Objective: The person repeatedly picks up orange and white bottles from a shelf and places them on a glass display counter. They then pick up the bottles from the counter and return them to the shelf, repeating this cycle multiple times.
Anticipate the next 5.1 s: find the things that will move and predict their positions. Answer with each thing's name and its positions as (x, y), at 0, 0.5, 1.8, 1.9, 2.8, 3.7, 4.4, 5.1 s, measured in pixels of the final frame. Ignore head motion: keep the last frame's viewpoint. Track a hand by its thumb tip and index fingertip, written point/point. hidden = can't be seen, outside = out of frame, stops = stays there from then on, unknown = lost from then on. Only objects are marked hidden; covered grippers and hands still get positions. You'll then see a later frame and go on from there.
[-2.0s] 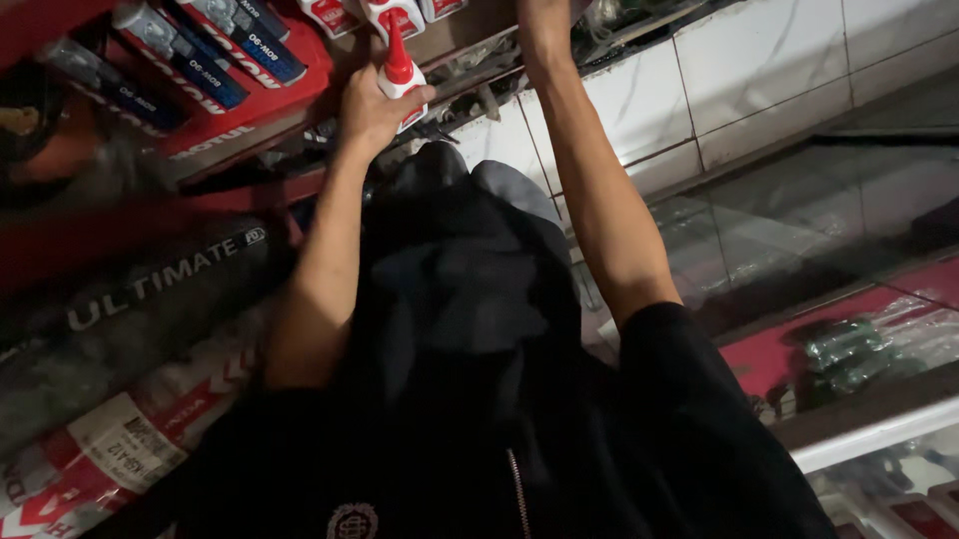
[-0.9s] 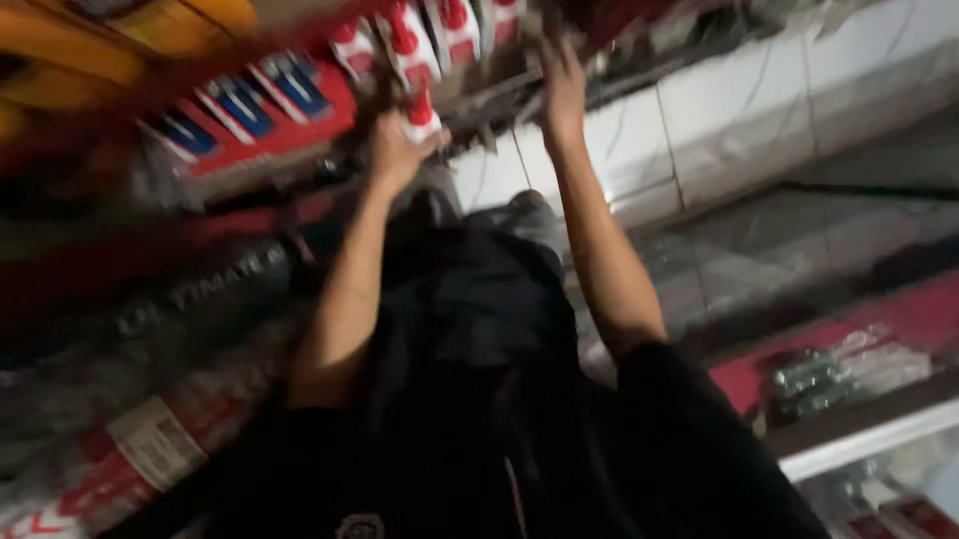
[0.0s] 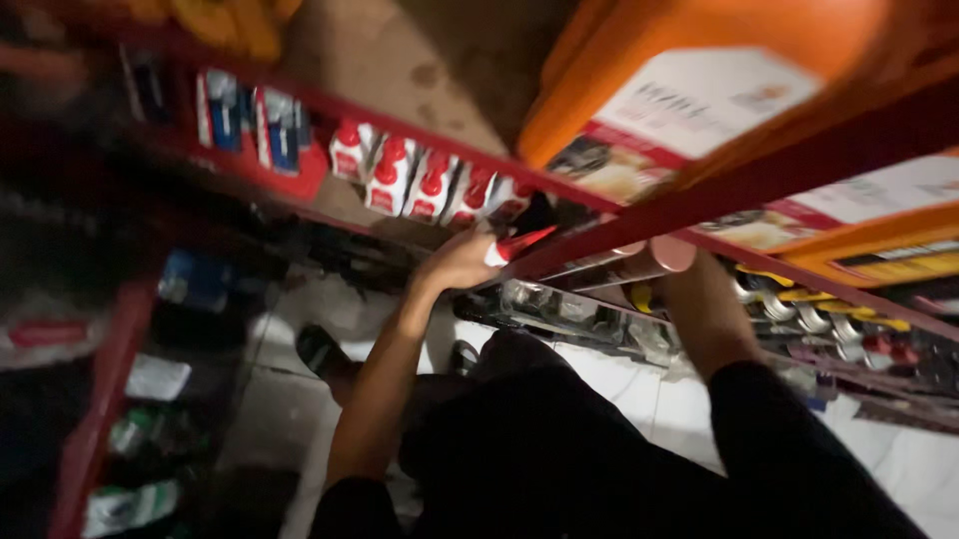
white bottle with red nozzle: (503, 250) (502, 250) (540, 227) (544, 226) (488, 260) (479, 233) (483, 230) hidden
left hand: (498, 268)/(509, 238) (503, 261)/(512, 232) (548, 233)/(548, 224) (542, 240)/(546, 232) (495, 282)/(505, 246) (391, 235)/(366, 189) (391, 234)/(363, 191) (396, 221)/(368, 186)
right hand: (659, 146)/(658, 133) (678, 186)/(679, 170) (726, 215)/(732, 199) (726, 214)/(732, 198) (466, 299)/(515, 264) (497, 205)/(498, 207) (467, 236)/(494, 242) (419, 227)/(456, 218)

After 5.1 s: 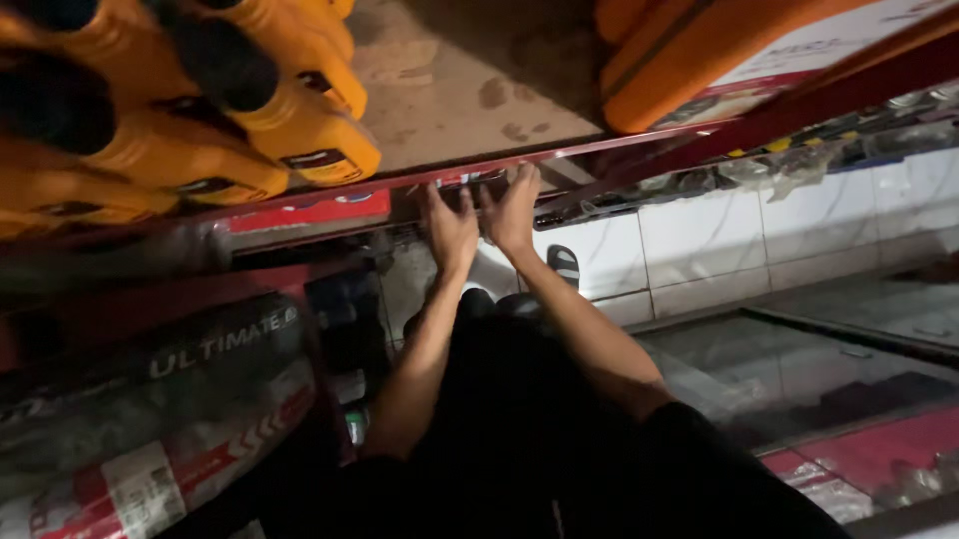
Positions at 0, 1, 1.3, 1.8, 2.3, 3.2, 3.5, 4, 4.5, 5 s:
white bottle with red nozzle: hidden hidden hidden hidden outside outside (722, 538) (603, 353) (528, 223) (486, 160)
left hand: (469, 191)/(430, 171) (429, 186)/(388, 177) (427, 201)/(373, 189) (492, 370)/(461, 391) outside outside outside (618, 381)/(582, 376) (487, 246)/(462, 231) (391, 171)/(396, 160)
right hand: (489, 184)/(520, 160) (440, 185)/(467, 159) (453, 218)/(467, 175) (530, 313)/(511, 304) outside outside (666, 504)/(645, 496) (619, 356)/(565, 328) (545, 235)/(545, 213) (493, 159)/(506, 141)

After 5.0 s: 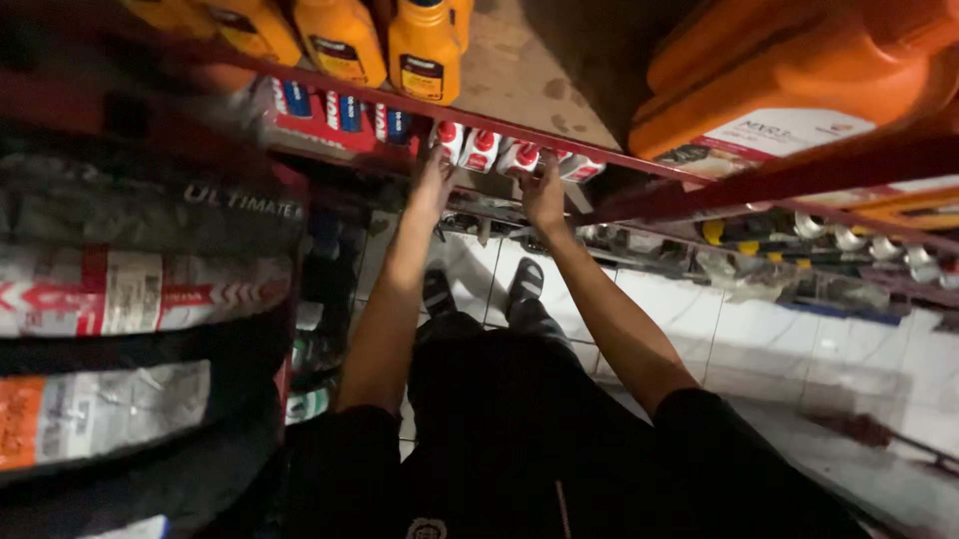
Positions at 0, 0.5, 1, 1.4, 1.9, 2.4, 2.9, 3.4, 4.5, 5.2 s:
left hand: (440, 128)/(446, 123) (445, 158)/(435, 138) (465, 163)/(457, 144) (465, 159)/(446, 132) (449, 220)/(433, 193) (410, 298)/(385, 285) (521, 451)/(486, 446) outside outside outside
right hand: (525, 158)/(541, 150) (504, 172)/(526, 152) (503, 173)/(519, 162) (503, 177)/(527, 165) (512, 270)/(510, 260) (477, 287)/(460, 278) (446, 356)/(446, 356) (473, 484)/(472, 477) outside outside

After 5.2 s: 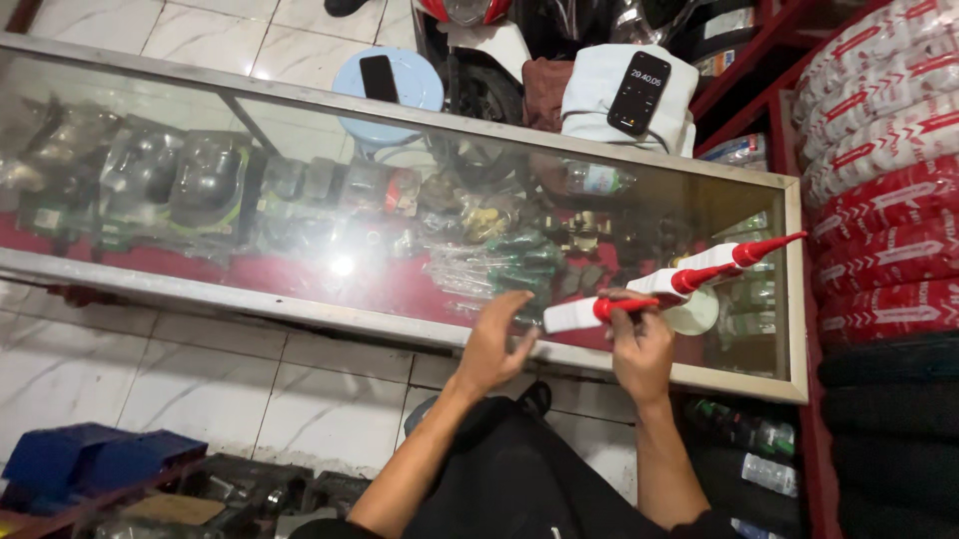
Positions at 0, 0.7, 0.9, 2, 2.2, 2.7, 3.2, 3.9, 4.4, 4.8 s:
white bottle with red nozzle: (581, 313) (637, 401) (700, 447) outside outside outside outside outside stops
left hand: (537, 333)/(527, 294) (622, 413)/(630, 387) (696, 458)/(701, 436) outside outside outside outside outside outside (720, 476)/(722, 467)
right hand: (615, 307)/(611, 296) (639, 409)/(653, 387) (705, 455)/(727, 438) outside outside outside outside outside outside (768, 502)/(768, 497)

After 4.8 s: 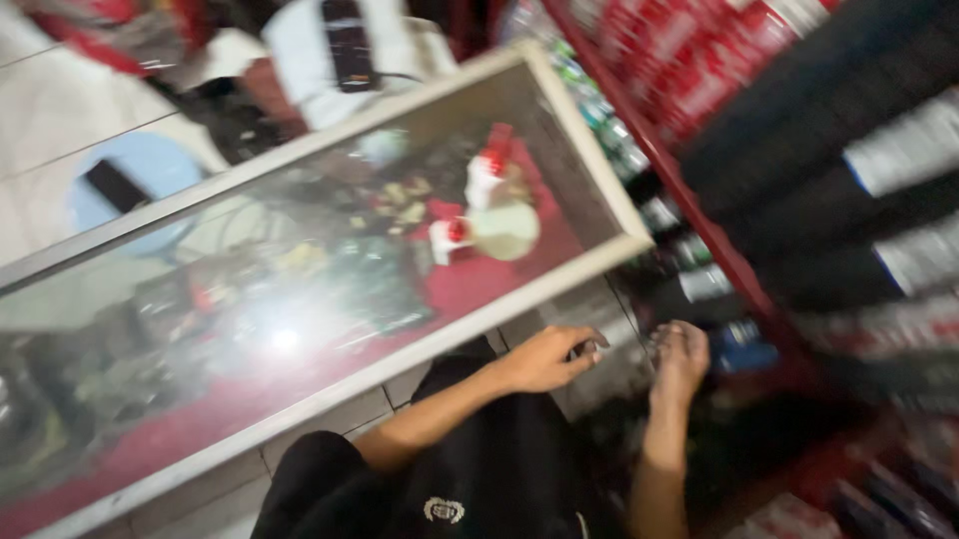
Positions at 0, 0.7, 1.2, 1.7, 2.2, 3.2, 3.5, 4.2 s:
white bottle with red nozzle: (448, 238) (461, 241) (536, 319) (691, 388) (788, 500) (688, 518) outside outside
left hand: (594, 359)/(597, 346) (453, 267)/(444, 226) (514, 341)/(524, 295) (677, 399)/(696, 368) (779, 492)/(806, 481) (787, 518)/outside (723, 472)/(758, 496) (709, 452)/(744, 479)
right hand: (675, 329)/(674, 325) (470, 266)/(487, 231) (542, 341)/(559, 307) (683, 402)/(711, 383) (756, 504)/(794, 512) (695, 513)/(687, 525) outside outside

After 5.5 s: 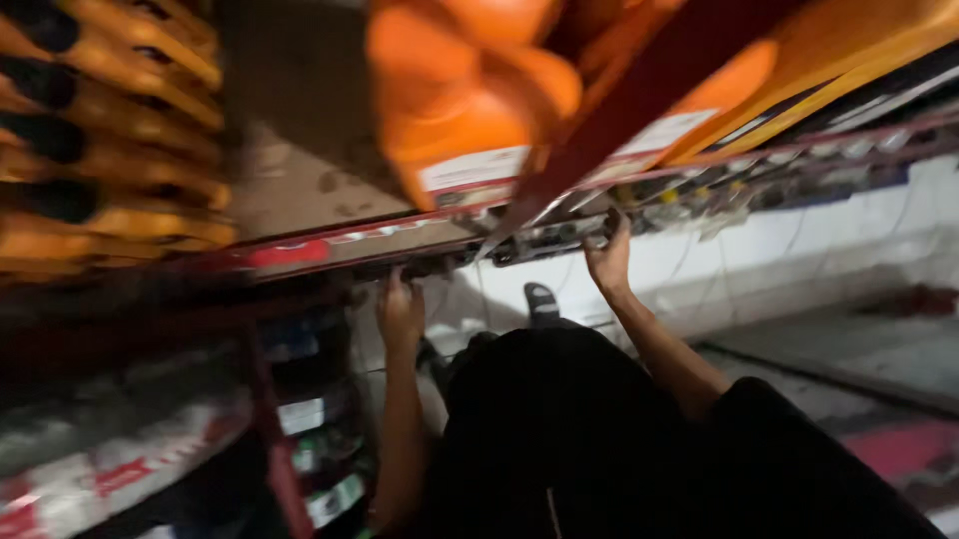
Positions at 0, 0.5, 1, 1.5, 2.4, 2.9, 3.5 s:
can with pink cap: hidden (550, 205) (550, 207) (558, 207) (584, 200) stops
can with pink cap: hidden (588, 194) (605, 197) (623, 193) (630, 189) stops
left hand: (421, 279)/(395, 261) (556, 223)/(498, 214) (549, 211)/(492, 201) (552, 212)/(505, 195) (577, 301)/(546, 280) (664, 217)/(626, 187) (661, 199)/(629, 198)
right hand: (583, 232)/(611, 203) (553, 215)/(569, 175) (560, 217)/(587, 183) (583, 221)/(607, 183) (692, 257)/(710, 240) (728, 178)/(749, 157) (740, 186)/(776, 161)

